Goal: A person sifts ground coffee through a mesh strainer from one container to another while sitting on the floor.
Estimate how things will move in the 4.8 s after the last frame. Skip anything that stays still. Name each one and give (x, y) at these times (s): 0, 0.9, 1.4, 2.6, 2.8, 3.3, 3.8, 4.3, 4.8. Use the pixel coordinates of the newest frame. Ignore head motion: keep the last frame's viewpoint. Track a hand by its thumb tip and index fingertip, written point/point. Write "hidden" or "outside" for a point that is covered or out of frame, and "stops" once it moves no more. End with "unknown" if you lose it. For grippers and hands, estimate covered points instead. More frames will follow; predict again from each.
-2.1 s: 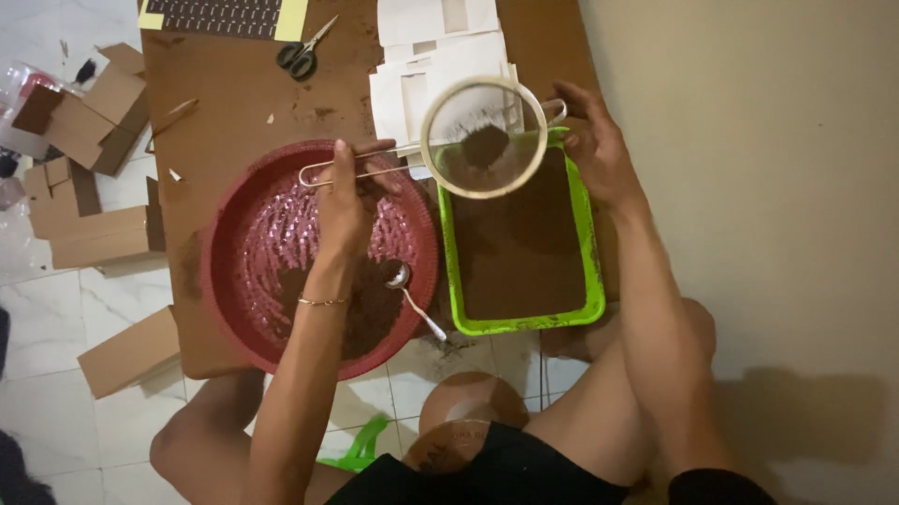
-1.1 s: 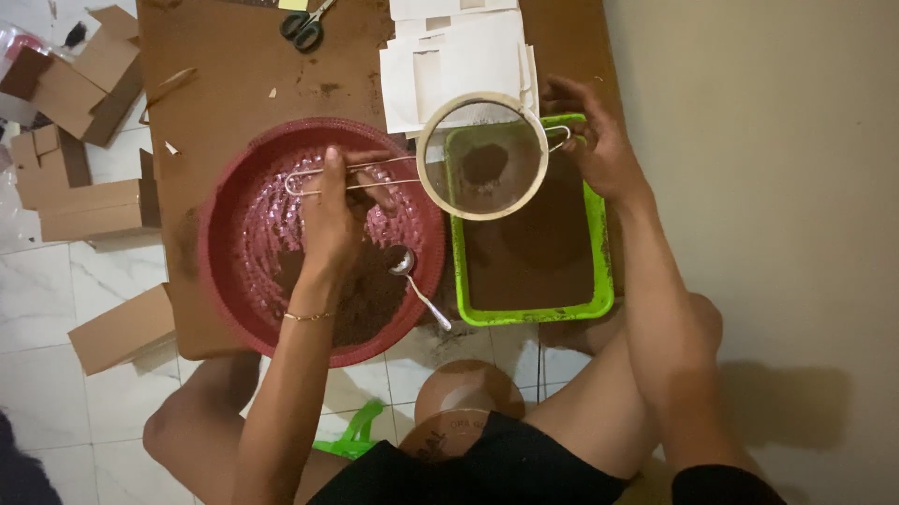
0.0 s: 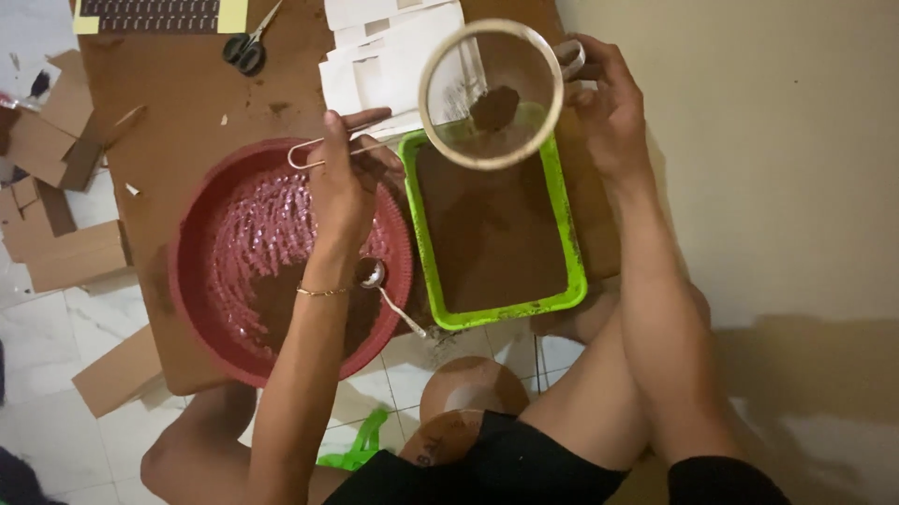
mesh strainer with wire handle: (489, 95) (508, 96) (524, 130) (521, 130) (515, 138) (510, 144) (516, 168) (487, 179) (463, 168)
left hand: (325, 115)/(388, 112) (342, 113)/(403, 112) (360, 125)/(418, 131) (355, 136)/(411, 138) (351, 148)/(407, 148) (351, 157)/(407, 156) (356, 177)/(410, 176) (326, 200)/(382, 193) (296, 209)/(366, 201)
right hand: (578, 88)/(566, 45) (600, 109)/(585, 47) (604, 126)/(587, 52) (608, 110)/(588, 66) (608, 152)/(575, 80) (606, 162)/(563, 85) (580, 178)/(559, 86) (556, 168)/(539, 93) (562, 164)/(519, 78)

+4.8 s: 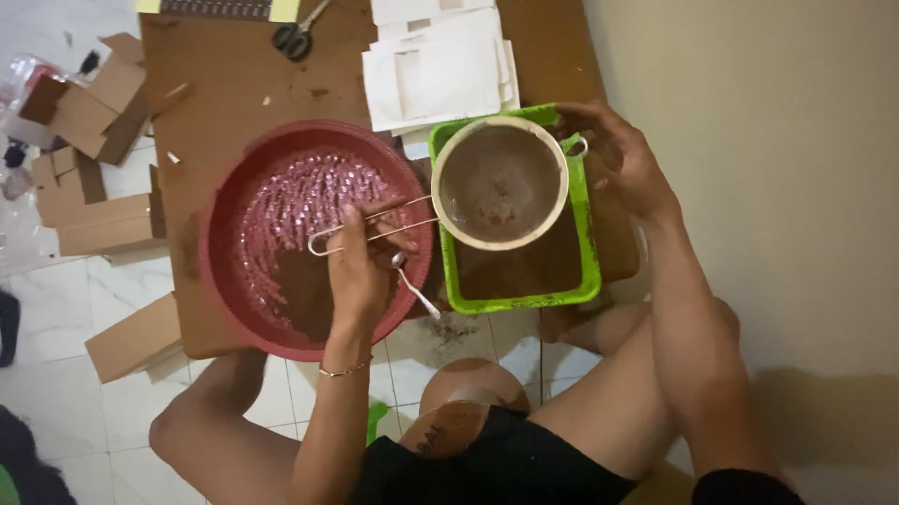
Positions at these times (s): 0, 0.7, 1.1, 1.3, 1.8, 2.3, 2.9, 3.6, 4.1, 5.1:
mesh strainer with wire handle: (497, 184) (458, 196) (333, 236) (298, 259) (250, 267) (251, 266) (253, 267) (213, 258) (188, 254) (195, 249)
metal spoon: (412, 285) (412, 285) (412, 285) (412, 285) (412, 285) (386, 245) (326, 233) (345, 212) (291, 200) (284, 294)
left hand: (337, 204)/(401, 205) (324, 244)/(374, 225) (214, 306)/(256, 283) (199, 328)/(233, 303) (165, 340)/(215, 333) (167, 341)/(204, 317) (167, 331)/(225, 314) (137, 343)/(182, 314) (120, 356)/(154, 312) (124, 352)/(160, 307)
right hand: (594, 190)/(559, 104) (584, 106)/(533, 68) (523, 121)/(517, 107) (453, 224)/(456, 188) (446, 283)/(452, 238) (418, 254)/(419, 243) (378, 251)/(365, 237) (393, 217)/(379, 196) (313, 212)/(300, 199) (317, 282)/(305, 285)

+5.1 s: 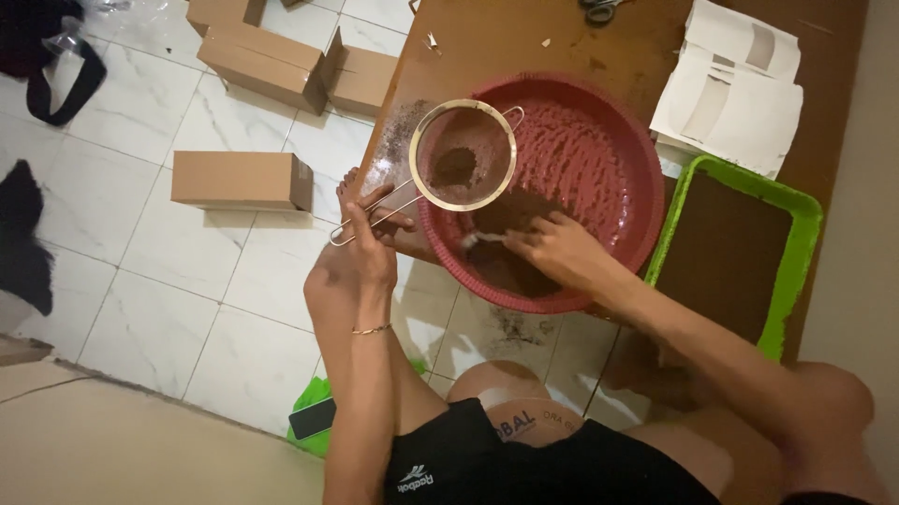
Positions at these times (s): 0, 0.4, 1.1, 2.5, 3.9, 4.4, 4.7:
mesh strainer with wire handle: (461, 156) (457, 156) (471, 161) (508, 184) (512, 185) (504, 183) (495, 191)
metal spoon: (492, 238) (557, 198) (582, 211) (625, 245) (616, 246) (607, 274) (607, 274)
left hand: (342, 208)/(384, 185) (336, 204)/(381, 181) (353, 206)/(395, 187) (393, 207)/(432, 194) (401, 200)/(437, 192) (398, 203)/(432, 193) (394, 213)/(425, 205)
right hand: (521, 244)/(504, 239) (570, 209)/(550, 194) (623, 229)/(600, 207) (663, 280)/(647, 248) (640, 267)/(631, 247) (628, 271)/(636, 248) (635, 265)/(633, 244)

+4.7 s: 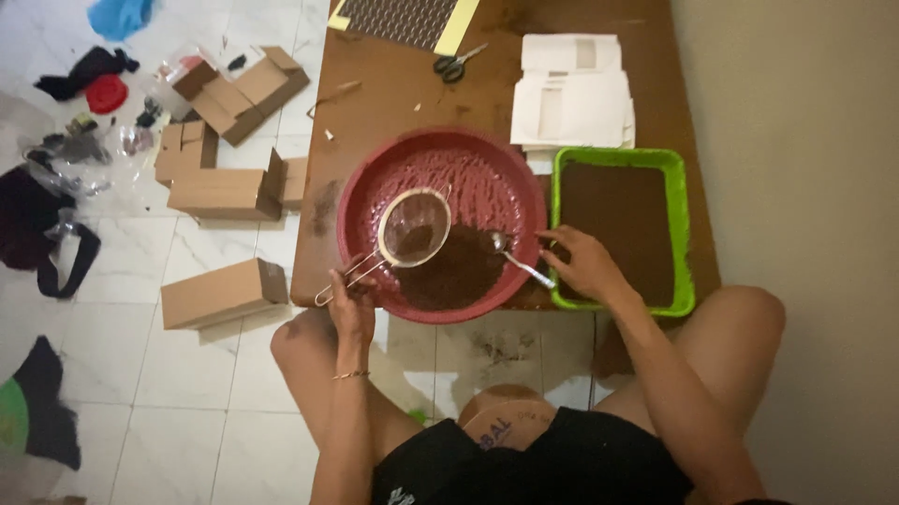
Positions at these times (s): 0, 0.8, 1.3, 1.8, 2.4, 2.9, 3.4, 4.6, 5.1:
mesh strainer with wire handle: (413, 227) (457, 213) (502, 213) (597, 202) (631, 203) (630, 223) (638, 228) (645, 217) (644, 218)
left hand: (329, 270)/(356, 256) (364, 248)/(394, 250) (402, 221)/(427, 224) (509, 171)/(517, 200) (533, 174)/(553, 200) (525, 186)/(551, 199) (534, 189)/(558, 205) (546, 179)/(566, 205) (540, 185)/(564, 196)
right hand: (543, 253)/(538, 236) (579, 227)/(573, 212) (596, 208)/(588, 199) (663, 218)/(656, 202) (693, 236)/(695, 210) (688, 233)/(695, 200) (693, 230)/(698, 201) (709, 226)/(709, 198) (714, 228)/(718, 199)

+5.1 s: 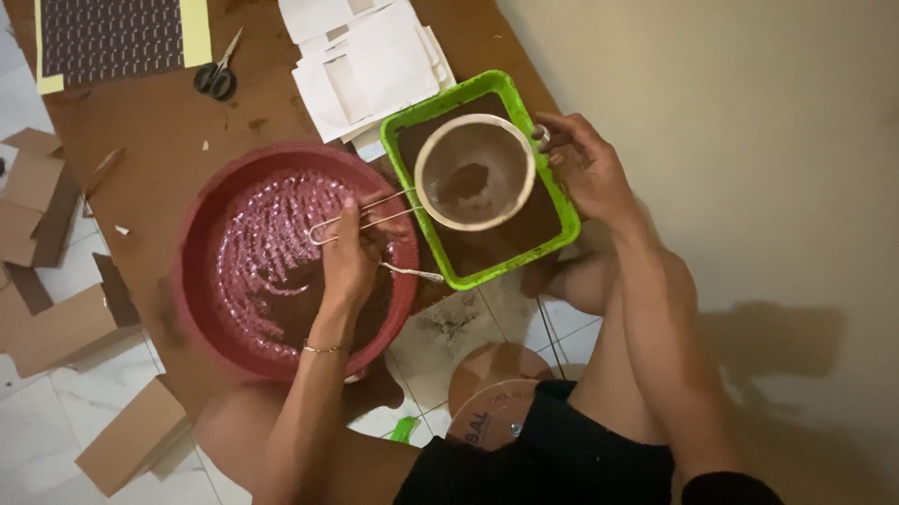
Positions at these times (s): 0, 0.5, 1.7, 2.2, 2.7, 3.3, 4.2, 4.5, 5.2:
mesh strainer with wire handle: (473, 173) (494, 183) (521, 150) (528, 147) (530, 148) (512, 139) (500, 141) (493, 135) (244, 157)
left hand: (344, 201)/(382, 192) (363, 196)/(401, 190) (399, 180)/(436, 170) (412, 179)/(445, 167) (420, 177)/(451, 169) (408, 174)/(436, 165) (379, 182)/(417, 168) (377, 180)/(413, 166) (152, 216)/(223, 202)
right hand: (546, 148)/(537, 111) (557, 150)/(552, 112) (602, 134)/(589, 106) (603, 127)/(590, 102) (604, 124)/(592, 102) (588, 123)/(578, 98) (566, 105)/(553, 87) (572, 97)/(549, 85) (441, 273)/(438, 232)

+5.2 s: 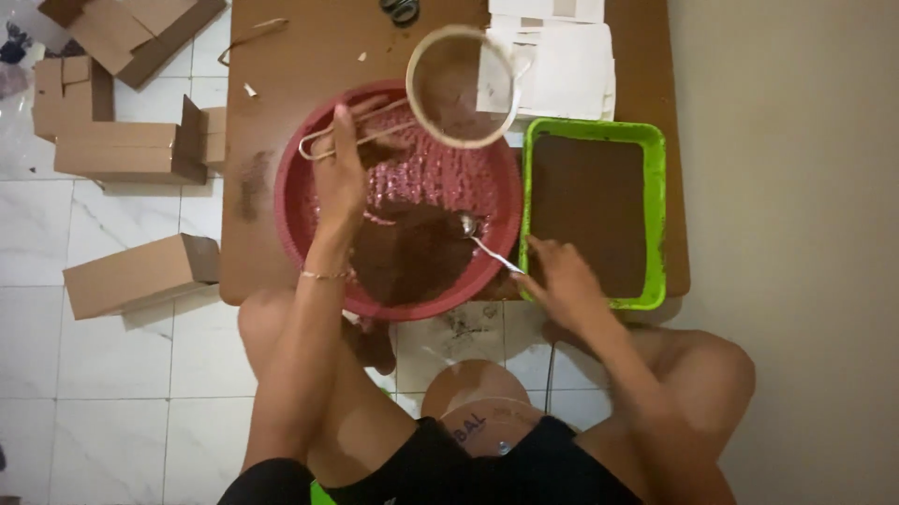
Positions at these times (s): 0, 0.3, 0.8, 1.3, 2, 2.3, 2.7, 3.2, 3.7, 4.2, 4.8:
mesh strainer with wire handle: (461, 88) (434, 63) (417, 69) (433, 72) (415, 117) (436, 155) (436, 147) (384, 99) (358, 84) (368, 94) (371, 106)
metal spoon: (490, 250) (486, 246) (500, 249) (501, 249) (511, 246) (492, 182) (526, 150) (484, 197) (405, 183) (401, 168) (404, 232)
left hand: (362, 97)/(407, 117) (308, 95)/(365, 86) (288, 92)/(347, 73) (308, 89)/(368, 79) (302, 97)/(367, 120) (325, 114)/(350, 121) (303, 119)/(365, 127) (225, 113)/(300, 104) (193, 112)/(270, 97) (209, 101)/(288, 96) (215, 106)/(290, 101)
right hand: (515, 279)/(528, 241) (508, 273)/(505, 253) (531, 269)/(527, 262) (517, 266)/(520, 258) (534, 269)/(532, 259) (525, 199)/(515, 189) (567, 187)/(565, 180) (507, 216)/(510, 206) (449, 197)/(431, 190) (438, 190)/(432, 174) (459, 245)/(439, 233)

